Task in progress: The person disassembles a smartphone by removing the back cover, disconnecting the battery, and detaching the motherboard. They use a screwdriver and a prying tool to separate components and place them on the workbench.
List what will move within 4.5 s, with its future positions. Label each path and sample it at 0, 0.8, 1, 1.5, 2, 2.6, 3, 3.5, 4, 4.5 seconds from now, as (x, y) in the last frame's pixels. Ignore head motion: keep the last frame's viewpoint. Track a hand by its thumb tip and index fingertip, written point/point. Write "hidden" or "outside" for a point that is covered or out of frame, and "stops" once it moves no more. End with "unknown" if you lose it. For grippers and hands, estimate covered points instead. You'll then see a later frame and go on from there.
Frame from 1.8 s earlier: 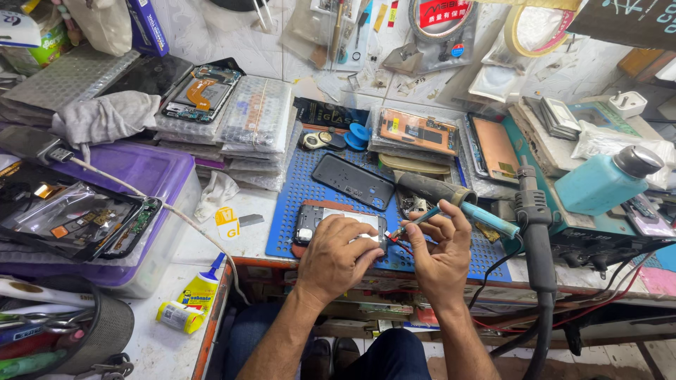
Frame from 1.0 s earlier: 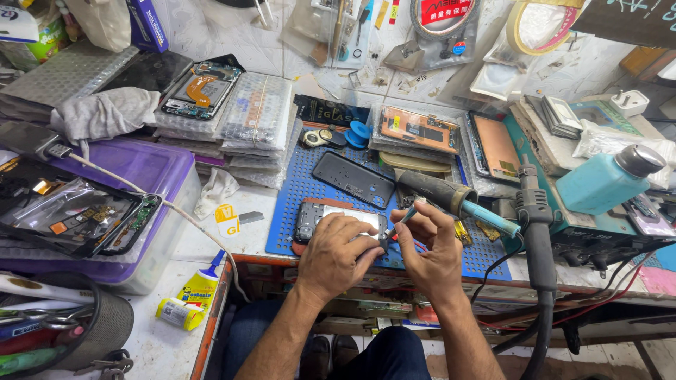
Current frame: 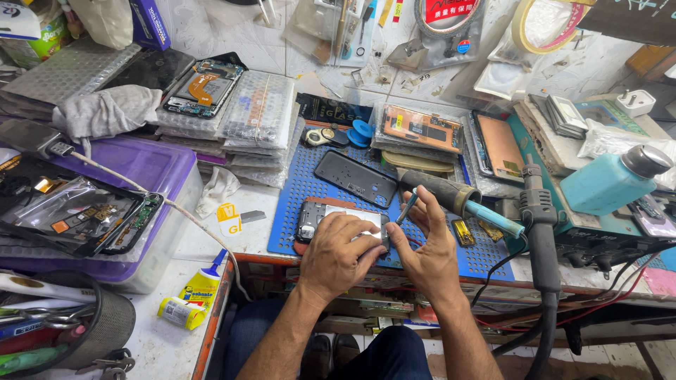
blue precision screwdriver: (404, 214) (407, 219) (407, 218) (423, 216) (419, 205) (402, 202) (395, 200) (394, 196) (401, 202) (400, 200)
left hand: (383, 252)/(377, 244) (382, 251)/(375, 245) (380, 250)/(375, 244) (382, 250)/(376, 244) (380, 247)/(374, 244) (380, 246)/(373, 242) (379, 247)/(374, 242) (377, 242)/(371, 236) (373, 239)/(371, 233) (375, 238)/(371, 229)
right hand: (393, 231)/(423, 195) (402, 224)/(425, 196) (393, 226)/(422, 196) (417, 225)/(451, 196) (415, 212)/(447, 185) (394, 209)/(420, 182) (383, 212)/(411, 180) (386, 213)/(406, 175) (393, 208)/(414, 178) (387, 213)/(417, 179)

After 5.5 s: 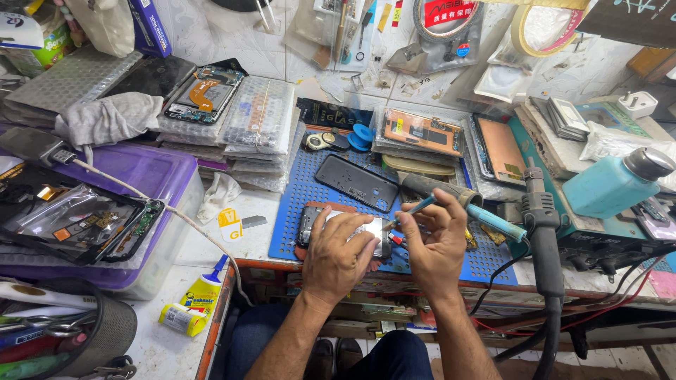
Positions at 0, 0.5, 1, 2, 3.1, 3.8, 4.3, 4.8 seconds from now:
black smartphone with exposed silver battery: (343, 231) (343, 232) (342, 232) (343, 232) (341, 231) (344, 231) (357, 228) (357, 228)
blue precision screwdriver: (412, 210) (408, 202) (396, 199) (398, 195) (414, 197) (423, 214) (400, 366) (418, 313)
left hand: (375, 243)/(372, 238) (377, 243)/(372, 240) (374, 243)/(371, 237) (375, 243)/(372, 237) (375, 242)/(371, 238) (375, 242)/(371, 238) (353, 169)/(348, 168) (368, 198)/(366, 175)
right hand: (404, 218)/(436, 191) (404, 205)/(429, 178) (392, 205)/(412, 173) (385, 207)/(410, 170) (410, 203)/(440, 173) (414, 223)/(451, 196) (393, 357)/(423, 339) unknown

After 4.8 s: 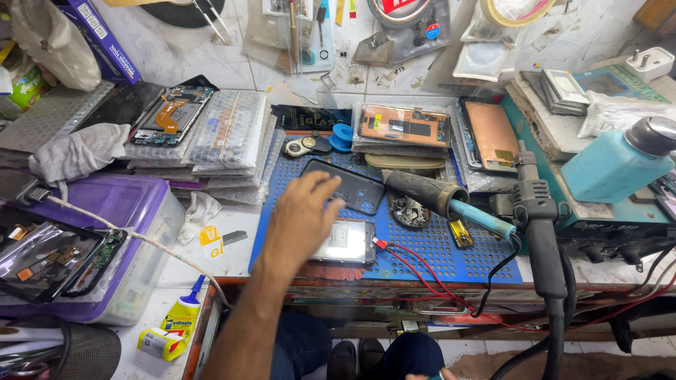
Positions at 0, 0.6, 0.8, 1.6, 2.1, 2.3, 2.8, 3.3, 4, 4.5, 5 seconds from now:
blue precision screwdriver: (410, 322) (424, 237) (397, 213) (393, 215) (385, 214) (387, 218) (384, 213) (386, 209) (408, 211) (422, 238) (418, 284)
left hand: (341, 207)/(338, 183) (378, 306)/(365, 286) (356, 265)/(345, 247) (356, 239)/(345, 230) (337, 234)/(327, 211) (337, 236)/(331, 215) (339, 237)/(333, 218) (343, 239)/(336, 221) (353, 250)/(342, 231) (344, 230)/(335, 225) (299, 225)/(290, 208)

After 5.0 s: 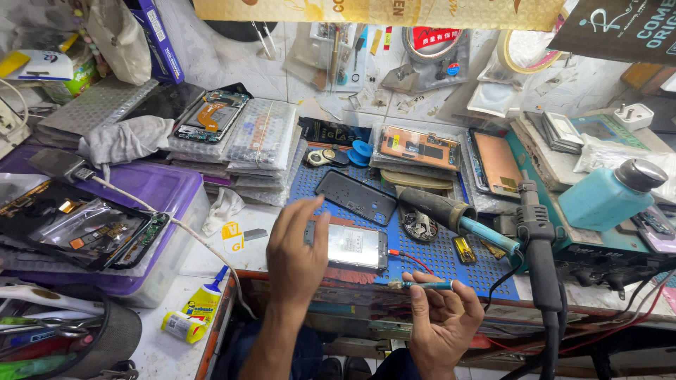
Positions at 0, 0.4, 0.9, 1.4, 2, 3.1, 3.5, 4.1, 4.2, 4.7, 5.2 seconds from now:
black smartphone with exposed silver battery: (345, 246) (345, 246) (345, 246) (336, 241) (348, 216) (348, 245) (350, 246) (349, 246) (348, 245) (350, 242) (359, 245)
blue precision screwdriver: (423, 285) (287, 244) (250, 240) stops
left hand: (324, 220)/(318, 204) (309, 344)/(301, 332) (311, 342)/(310, 334) (326, 346)/(325, 339) (343, 325)/(321, 294) (332, 238)/(324, 203) (334, 237)/(325, 203) (334, 237)/(325, 203) (334, 237)/(328, 206) (332, 234)/(326, 206) (297, 244)/(333, 217)
right hand: (414, 293)/(453, 280) (292, 287)/(287, 281) (288, 286)/(268, 262) (356, 275)/(343, 229) (355, 239)/(357, 225) (363, 229)/(359, 234) (363, 231)/(361, 236) (359, 231)/(360, 236) (359, 232)/(359, 235) (366, 229)/(361, 229) (382, 258)/(373, 248)

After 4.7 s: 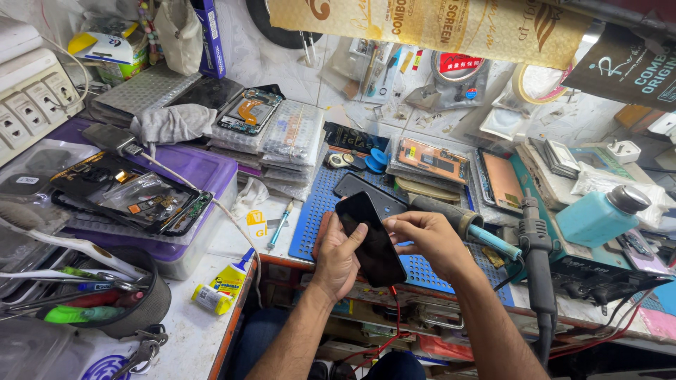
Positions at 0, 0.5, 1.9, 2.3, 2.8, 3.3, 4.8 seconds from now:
black smartphone with exposed silver battery: (371, 239) (379, 241) (365, 259) (357, 255) (358, 255) (356, 254) (352, 257)
red charging cable: (397, 327) (397, 327) (397, 327) (397, 327) (397, 327) (397, 327) (369, 347)
left hand: (364, 225)/(359, 200) (336, 228)/(365, 210) (325, 238)/(385, 236) (318, 235)/(375, 228) (319, 234)/(376, 227) (315, 234)/(372, 225) (308, 240)/(365, 227)
right hand: (393, 226)/(385, 226) (403, 254)/(394, 245) (394, 290)/(377, 263) (417, 292)/(417, 254) (388, 325)/(379, 302) (383, 333)/(380, 320) (365, 329)/(384, 313)

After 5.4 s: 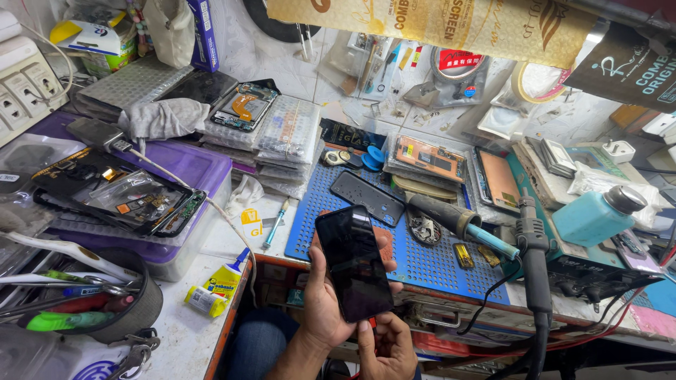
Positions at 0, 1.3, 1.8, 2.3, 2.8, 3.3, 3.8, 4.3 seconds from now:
black smartphone with exposed silver battery: (354, 264) (359, 267) (375, 311) (359, 341) (369, 344) (366, 346) (369, 339) (369, 297)
red charging cable: (373, 346) (394, 351) hidden hidden hidden hidden hidden hidden
left hand: (306, 247)/(365, 229) (314, 251)/(375, 237) (364, 285)/(377, 268) (327, 316)/(384, 295) (352, 345)/(372, 294) (324, 306)/(383, 297) (328, 301)/(392, 296) (329, 258)/(396, 257)
right hand: (364, 323)/(379, 313) (388, 330)/(396, 321) (385, 376)/(399, 344) outside outside/(420, 331) (385, 361)/(404, 315) (367, 347)/(388, 317) (369, 304)/(390, 276)

